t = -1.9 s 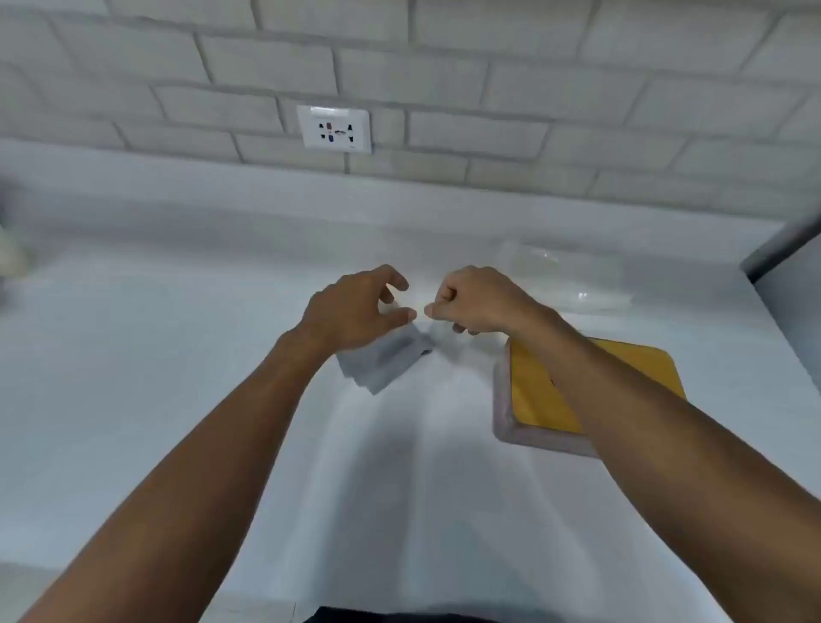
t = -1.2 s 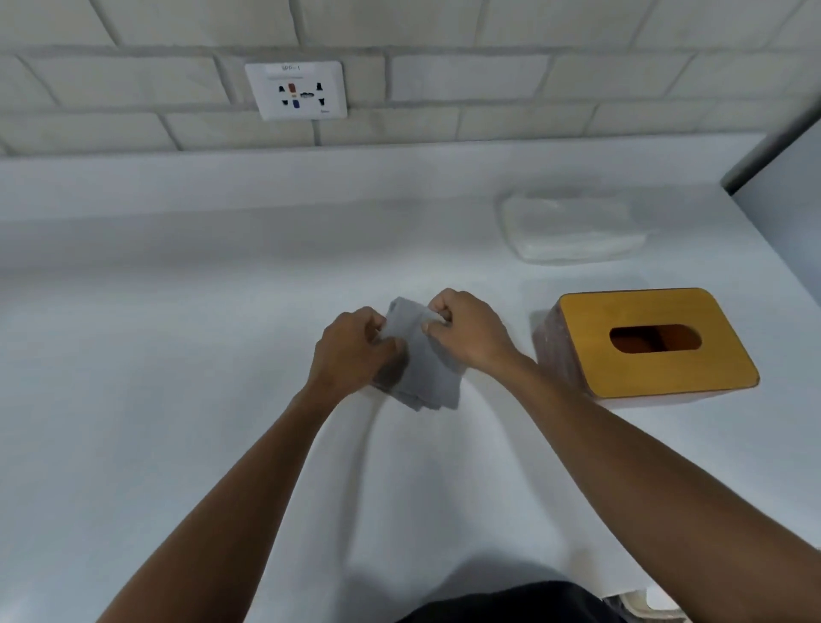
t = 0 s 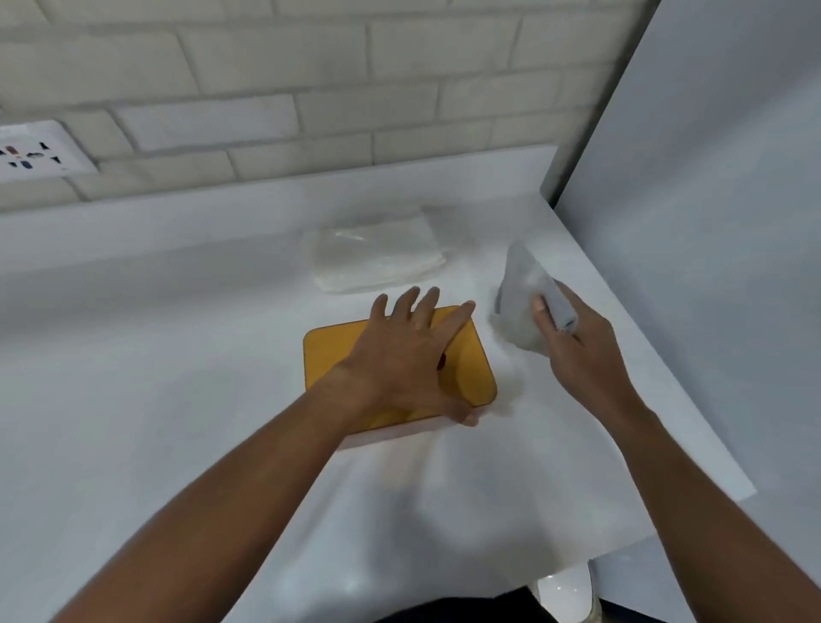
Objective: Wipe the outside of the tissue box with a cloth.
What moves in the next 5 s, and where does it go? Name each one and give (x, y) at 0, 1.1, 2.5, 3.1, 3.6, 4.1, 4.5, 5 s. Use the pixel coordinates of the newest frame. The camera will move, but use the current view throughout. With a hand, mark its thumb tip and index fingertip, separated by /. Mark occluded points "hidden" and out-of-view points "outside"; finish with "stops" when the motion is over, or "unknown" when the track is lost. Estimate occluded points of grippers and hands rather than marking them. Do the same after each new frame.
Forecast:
grey cloth: (526, 298) (328, 271) (241, 274) (296, 273) (263, 288) (254, 287) (253, 291) (274, 290)
brown tissue box with yellow wooden lid: (398, 374) (322, 343) (309, 356) (317, 352) (308, 355) (317, 356) (305, 357) (322, 352)
left hand: (476, 420)/(471, 297) (308, 392)/(259, 234) (300, 393)/(259, 257) (302, 395)/(252, 260) (298, 396)/(247, 258) (304, 394)/(269, 266) (301, 390)/(257, 261) (307, 386)/(261, 271)
right hand: (538, 295)/(533, 272) (363, 260)/(337, 269) (269, 284)/(240, 256) (297, 269)/(285, 249) (283, 295)/(254, 258) (291, 312)/(245, 273) (290, 315)/(260, 282) (304, 307)/(276, 272)

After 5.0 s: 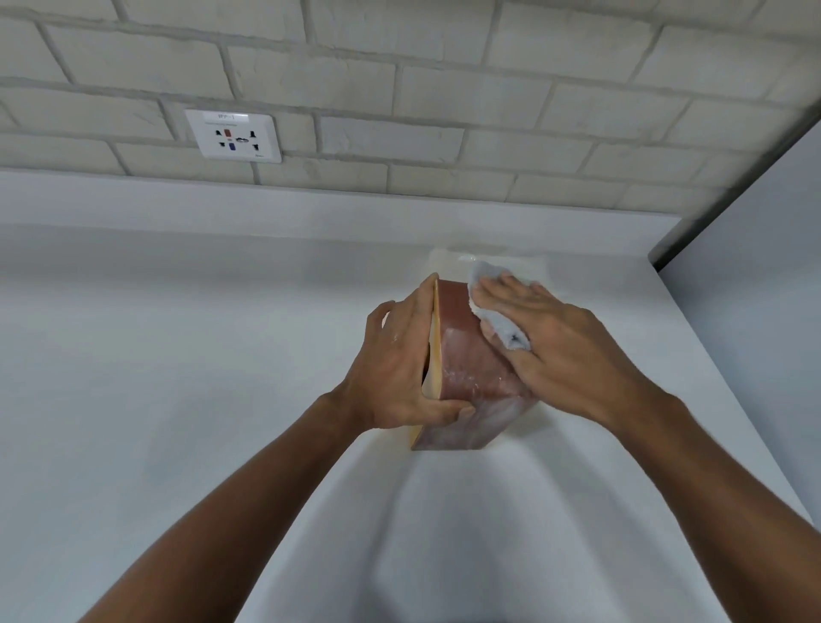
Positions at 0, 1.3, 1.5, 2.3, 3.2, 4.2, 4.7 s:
grey cloth: (502, 306) (493, 316) (512, 316) (496, 309) (497, 322) (517, 311) (486, 310)
left hand: (479, 395)/(433, 281) (483, 402)/(436, 288) (485, 402)/(436, 288) (481, 402)/(444, 291) (483, 406)/(450, 290) (480, 417)/(450, 283) (486, 404)/(480, 292)
right hand: (501, 324)/(469, 287) (507, 363)/(458, 309) (501, 320)/(477, 274) (497, 344)/(461, 291) (523, 376)/(464, 314) (512, 314)/(479, 286) (491, 340)/(440, 290)

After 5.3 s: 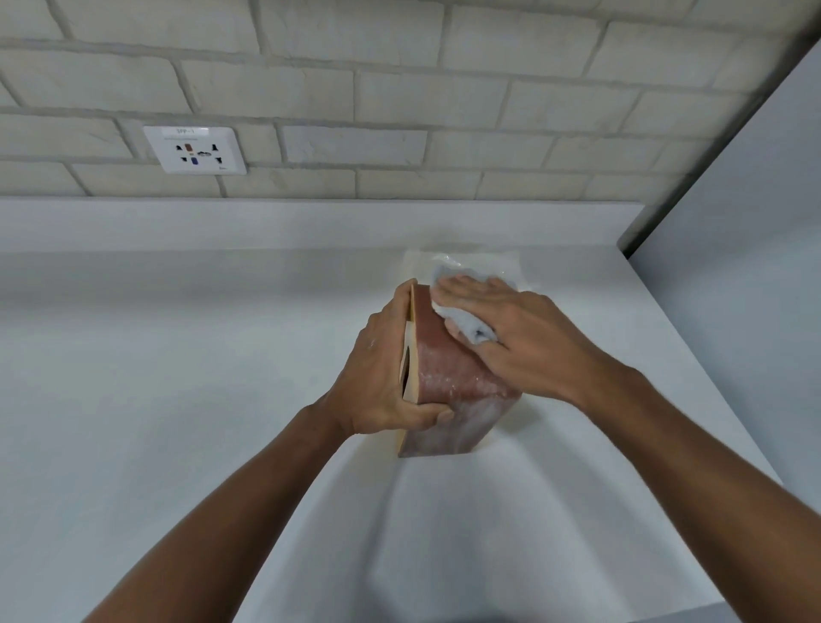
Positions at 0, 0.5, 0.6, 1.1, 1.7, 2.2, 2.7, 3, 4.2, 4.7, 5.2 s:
grey cloth: (467, 310) (537, 329) (523, 319) (468, 314) (499, 330) (494, 320) (460, 329) (455, 321) (499, 287) (434, 304) (494, 319)
left hand: (460, 402)/(437, 297) (461, 409)/(435, 283) (460, 409)/(436, 282) (457, 401)/(434, 296) (456, 407)/(420, 288) (456, 407)/(418, 287) (452, 404)/(433, 299) (454, 402)/(437, 305) (460, 409)/(428, 301) (457, 406)/(431, 317) (461, 410)/(423, 285)
right hand: (468, 327)/(431, 286) (504, 311)/(483, 283) (495, 310)/(477, 279) (458, 339)/(422, 303) (525, 353)/(468, 309) (501, 330)/(456, 283) (479, 374)/(413, 326) (475, 359)/(409, 317) (452, 262)/(484, 301) (447, 310)/(402, 288) (504, 344)/(467, 308)

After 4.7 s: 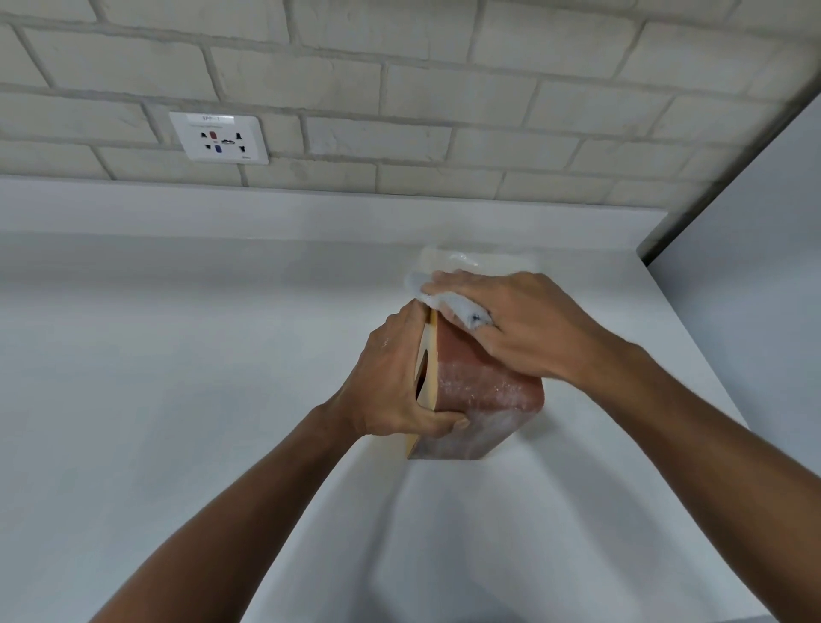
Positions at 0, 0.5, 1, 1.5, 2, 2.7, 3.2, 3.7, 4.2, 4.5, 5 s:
grey cloth: (455, 303) (516, 322) (476, 329) (512, 327) (514, 315) (531, 345) (513, 381) (498, 364) (500, 378) (487, 373) (505, 385)
left hand: (474, 407)/(450, 316) (478, 412)/(444, 284) (473, 412)/(461, 310) (475, 418)/(438, 282) (492, 424)/(437, 273) (496, 416)/(450, 274) (475, 416)/(441, 283) (477, 415)/(444, 278) (473, 414)/(438, 281) (465, 418)/(444, 283) (471, 415)/(448, 283)
right hand: (468, 311)/(424, 285) (525, 347)/(490, 310) (490, 379)/(428, 340) (518, 355)/(486, 314) (495, 329)/(475, 303) (526, 356)/(508, 319) (517, 422)/(501, 368) (495, 410)/(469, 350) (523, 442)/(476, 370) (490, 437)/(446, 369) (525, 439)/(480, 382)

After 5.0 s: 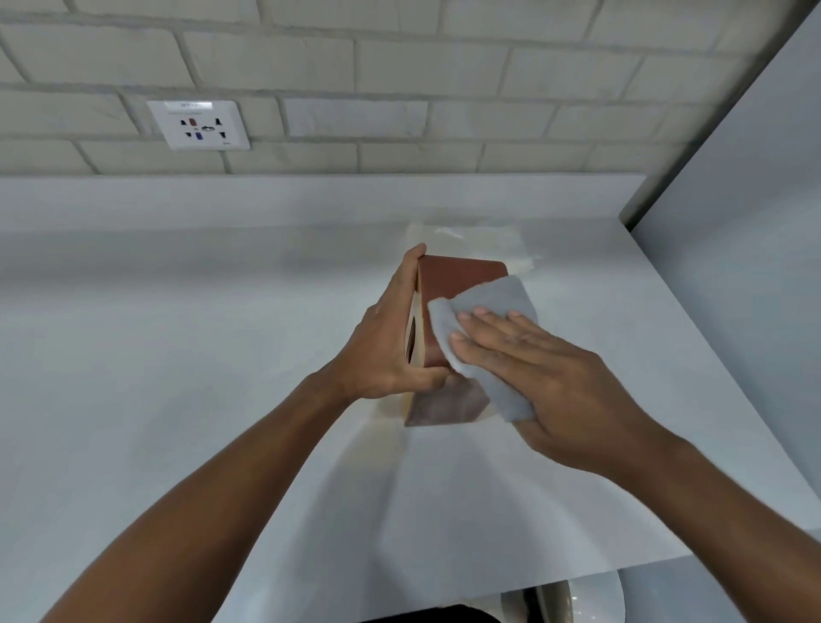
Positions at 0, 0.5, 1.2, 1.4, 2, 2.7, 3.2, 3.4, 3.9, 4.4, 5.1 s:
grey cloth: (485, 335) (497, 323) (470, 284) (474, 323) (493, 302) (501, 302) (489, 318) (480, 316) (473, 288) (469, 278) (521, 287)
brown tissue box with yellow wooden lid: (458, 340) (462, 340) (460, 340) (460, 342) (463, 342) (463, 340) (460, 336) (459, 333) (457, 319) (459, 314) (457, 309)
left hand: (456, 369)/(428, 248) (464, 370)/(422, 243) (457, 365)/(424, 247) (458, 373)/(422, 244) (472, 368)/(422, 243) (476, 360)/(423, 240) (458, 358)/(421, 239) (455, 345)/(422, 233) (456, 312)/(422, 221) (457, 301)/(422, 216) (459, 286)/(425, 203)
right hand: (506, 383)/(462, 334) (509, 356)/(477, 307) (461, 319)/(434, 274) (496, 374)/(450, 325) (506, 340)/(474, 291) (496, 333)/(479, 293) (500, 371)/(462, 314) (479, 374)/(445, 315) (467, 338)/(439, 278) (465, 324)/(436, 267) (543, 315)/(518, 260)

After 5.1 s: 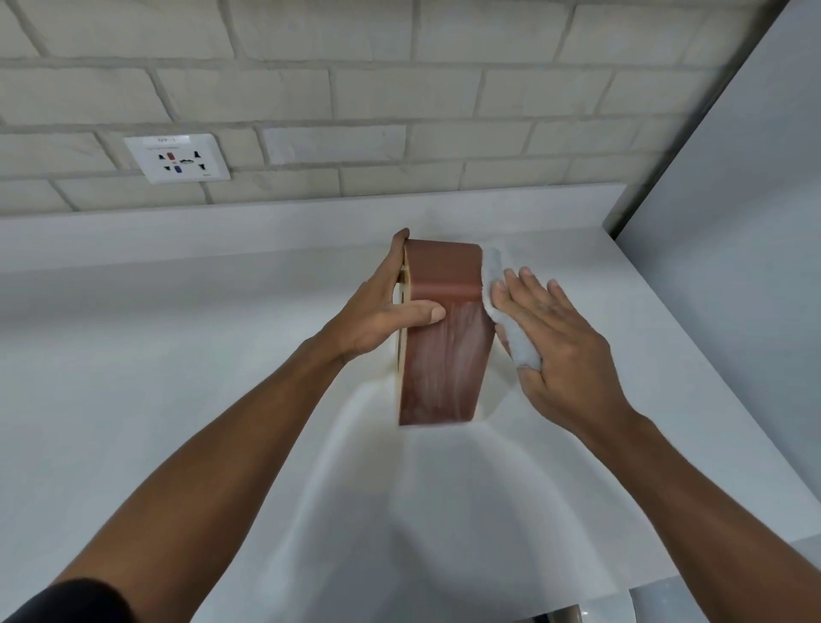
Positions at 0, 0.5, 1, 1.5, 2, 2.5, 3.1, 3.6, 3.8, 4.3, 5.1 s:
grey cloth: (505, 310) (446, 268) (479, 302) (477, 299) (468, 284) (485, 286) (532, 279) (510, 299) (509, 287) (478, 297) (455, 299)
brown tissue box with yellow wooden lid: (444, 333) (445, 337) (443, 333) (442, 327) (442, 326) (446, 328) (453, 337) (454, 372) stops
left hand: (444, 310)/(406, 227) (444, 322)/(426, 270) (445, 319)/(413, 233) (448, 299)/(421, 226) (444, 301)/(417, 229) (444, 303)/(416, 225) (451, 313)/(415, 244) (439, 318)/(425, 314) (428, 314)/(404, 309) (435, 324)/(398, 267) (430, 330)/(412, 281)
right hand: (530, 336)/(501, 282) (429, 257)/(419, 265) (502, 341)/(471, 287) (478, 334)/(461, 283) (469, 331)/(442, 274) (496, 318)/(468, 273) (547, 255)/(512, 266) (516, 278)/(504, 258) (519, 262)/(505, 245) (488, 315)/(468, 267) (454, 316)/(442, 279)

